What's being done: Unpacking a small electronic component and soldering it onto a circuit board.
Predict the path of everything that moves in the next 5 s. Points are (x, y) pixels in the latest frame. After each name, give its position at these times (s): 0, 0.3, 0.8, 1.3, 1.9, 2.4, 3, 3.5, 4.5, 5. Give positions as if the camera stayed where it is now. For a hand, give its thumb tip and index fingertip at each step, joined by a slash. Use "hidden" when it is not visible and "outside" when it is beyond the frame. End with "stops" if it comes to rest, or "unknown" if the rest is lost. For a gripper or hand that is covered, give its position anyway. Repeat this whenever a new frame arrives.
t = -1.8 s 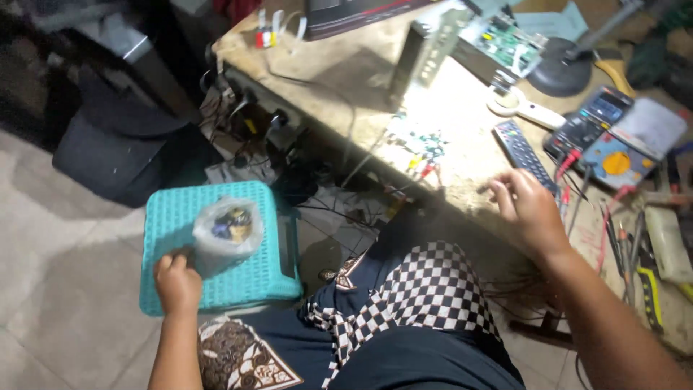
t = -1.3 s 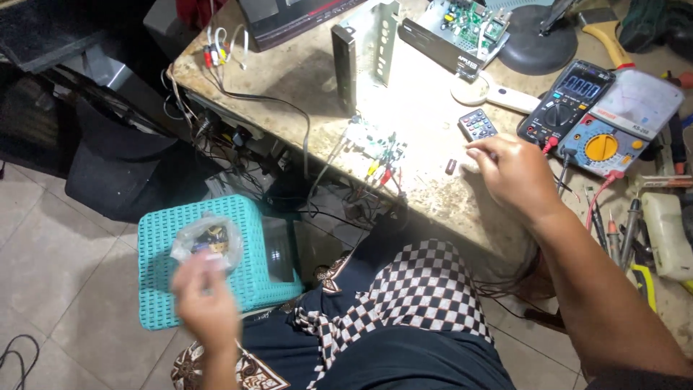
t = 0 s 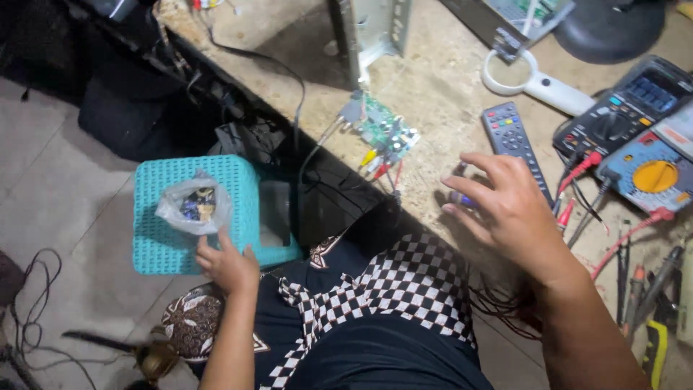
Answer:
teal plastic stool: (211, 217) (206, 218) (179, 227) (152, 227) (135, 229) stops
plastic bag of components: (195, 205) (192, 209) (149, 228) (119, 237) stops
bunch of small capacitors: (466, 199) (469, 177) stops
black power plug with cord: hidden hidden hidden hidden hidden (211, 108) (217, 104) (200, 280) hidden hidden
left hand: (247, 247)/(226, 232) (239, 250)/(220, 246) (190, 272)/(163, 269) (152, 283)/(119, 281) (217, 284)/(201, 286) (221, 94)/(215, 87) (214, 102)/(215, 101) (207, 266)/(190, 284) (366, 163)/(358, 154) (378, 168)/(371, 154)
right hand: (448, 213)/(445, 182) (437, 205)/(434, 187) (436, 210)/(438, 187) (446, 192)/(446, 177) (498, 161)/(497, 157) (501, 160)/(503, 153) (493, 160)/(493, 158) (482, 162)/(487, 154) (414, 192)/(416, 178) (414, 205)/(417, 194)

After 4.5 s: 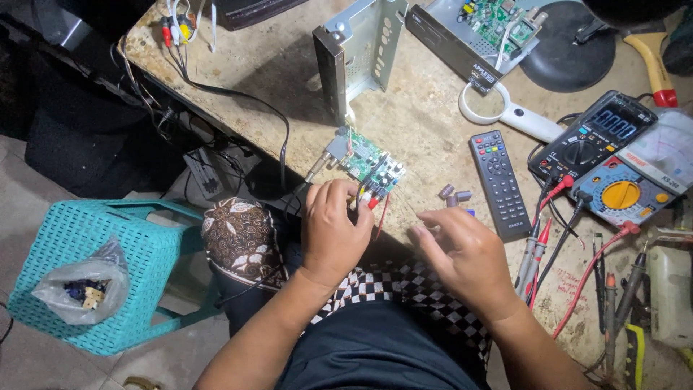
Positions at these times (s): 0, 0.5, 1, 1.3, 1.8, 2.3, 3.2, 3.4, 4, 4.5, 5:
empty metal receiver case: (358, 56) (358, 56) (358, 56) (358, 56) (358, 56) (358, 56) (358, 56) (360, 51) (316, 73) stops
left hand: (364, 203)/(356, 195) (375, 207)/(368, 194) (377, 205)/(362, 201) (382, 210)/(359, 197) (374, 205)/(337, 157) (378, 203)/(336, 155) (376, 200)/(336, 157) (376, 203)/(336, 158) (361, 202)/(335, 162) (354, 197)/(337, 163) (380, 210)/(338, 160)
right hand: (415, 230)/(415, 217) (416, 243)/(417, 231) (415, 235)/(418, 223) (410, 215)/(413, 199) (361, 131)/(355, 124) (353, 128)/(356, 127) (355, 122)/(360, 123) (360, 124)/(362, 110) (343, 150)/(344, 145) (354, 145)/(359, 149) (365, 144)/(365, 147)

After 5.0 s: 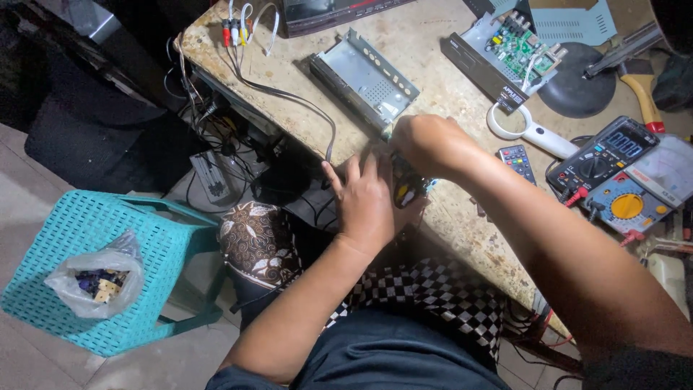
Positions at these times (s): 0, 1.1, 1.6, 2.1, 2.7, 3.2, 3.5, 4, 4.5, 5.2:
green circuit board with plugged-in cables: (405, 175) (412, 162) (409, 165) (424, 176) (387, 175) (388, 172) (411, 163) (407, 167) (416, 158) (411, 166)
small component with red wires: (452, 203) (452, 203) (452, 203) (446, 220) (408, 224) (386, 226) (439, 208) (425, 228) (390, 222) (428, 228)
left hand: (424, 205)/(386, 157) (424, 203)/(401, 169) (410, 195)/(397, 182) (408, 198)/(406, 185) (378, 198)/(385, 179) (363, 197)/(371, 182) (404, 192)/(400, 179) (387, 195)/(395, 179) (379, 191)/(375, 180) (389, 193)/(382, 181)
right hand: (411, 145)/(406, 149) (449, 223)/(446, 212) (440, 219)/(427, 215) (428, 227)/(469, 174) (419, 213)/(434, 172) (400, 206)/(417, 157) (449, 201)/(440, 186) (443, 195)/(438, 174) (447, 183)/(442, 183) outside

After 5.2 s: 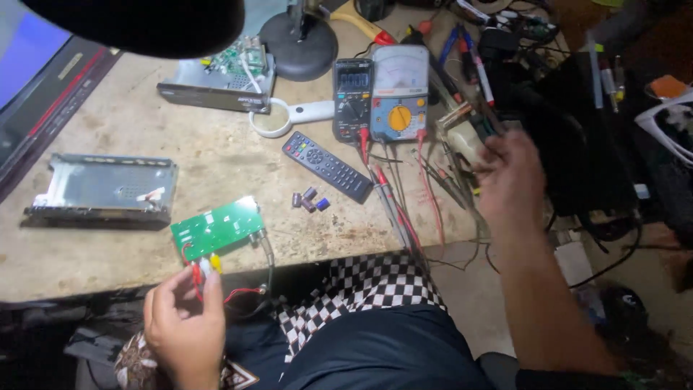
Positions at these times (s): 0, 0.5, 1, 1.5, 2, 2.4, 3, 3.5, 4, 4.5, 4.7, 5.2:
soldering iron: (489, 121) (442, 134) (384, 148) (253, 240) (257, 236) (257, 237) (258, 236) (254, 236) (256, 236) (259, 236) (258, 236) (311, 202)
small component with red wires: (243, 292) (211, 297) (207, 315) (207, 312) (204, 311) (204, 310) (204, 309) (203, 308) (201, 308) (200, 309) (201, 308) (173, 320)
left hand: (210, 273)/(191, 271) (175, 275)/(170, 260) (163, 264)/(168, 259) (169, 265)/(172, 260) (169, 263)/(173, 259) (167, 261)/(172, 259) (164, 260)/(172, 257) (164, 259)/(171, 258) (163, 261)/(170, 259) (163, 260)/(169, 259) (163, 261)/(170, 258) (128, 291)/(142, 281)

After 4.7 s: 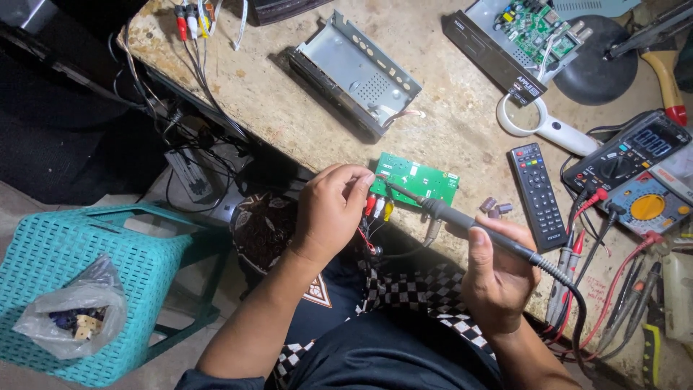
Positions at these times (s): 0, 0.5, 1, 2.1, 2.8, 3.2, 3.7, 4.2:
soldering iron: (472, 224) (555, 236) outside hidden hidden hidden hidden hidden
small component with red wires: (366, 238) (348, 234) (362, 274) (361, 276) (365, 323) (355, 354) (411, 358) (574, 272)
left hand: (368, 178)/(369, 178) (335, 184)/(342, 182) (331, 217)/(337, 211) (350, 262)/(354, 253) (376, 335)/(377, 325) (356, 360)/(357, 348) (400, 345)/(403, 335) (425, 259)/(407, 224)
right hand: (478, 234)/(482, 222) (579, 254)/(582, 245) outside unknown

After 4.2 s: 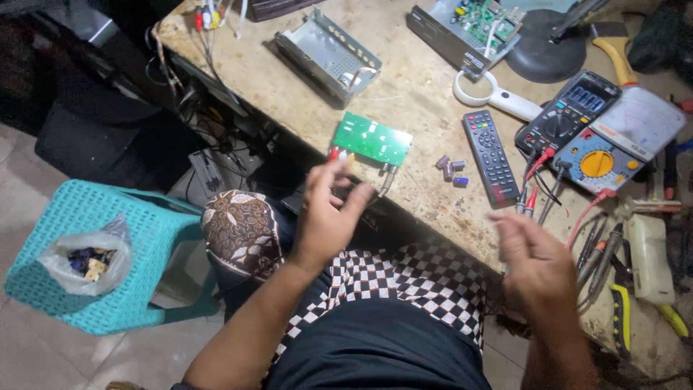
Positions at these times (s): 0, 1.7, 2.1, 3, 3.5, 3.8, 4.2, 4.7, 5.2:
green circuit board with plugged-in cables: (371, 139) (396, 168) (377, 159) (376, 161) stops
soldering iron: hidden hidden (476, 203) (420, 201) stops
left hand: (367, 190)/(354, 163) (365, 173)/(383, 158) (347, 168)/(361, 157) (348, 167)/(360, 160) stops
right hand: (506, 228)/(487, 219) (635, 299)/(632, 269) (472, 216)/(496, 199) (414, 213)/(423, 195) (407, 213)/(415, 197) (406, 215)/(414, 195) (412, 214)/(418, 196) (420, 213)/(425, 198) (417, 212)/(422, 196)

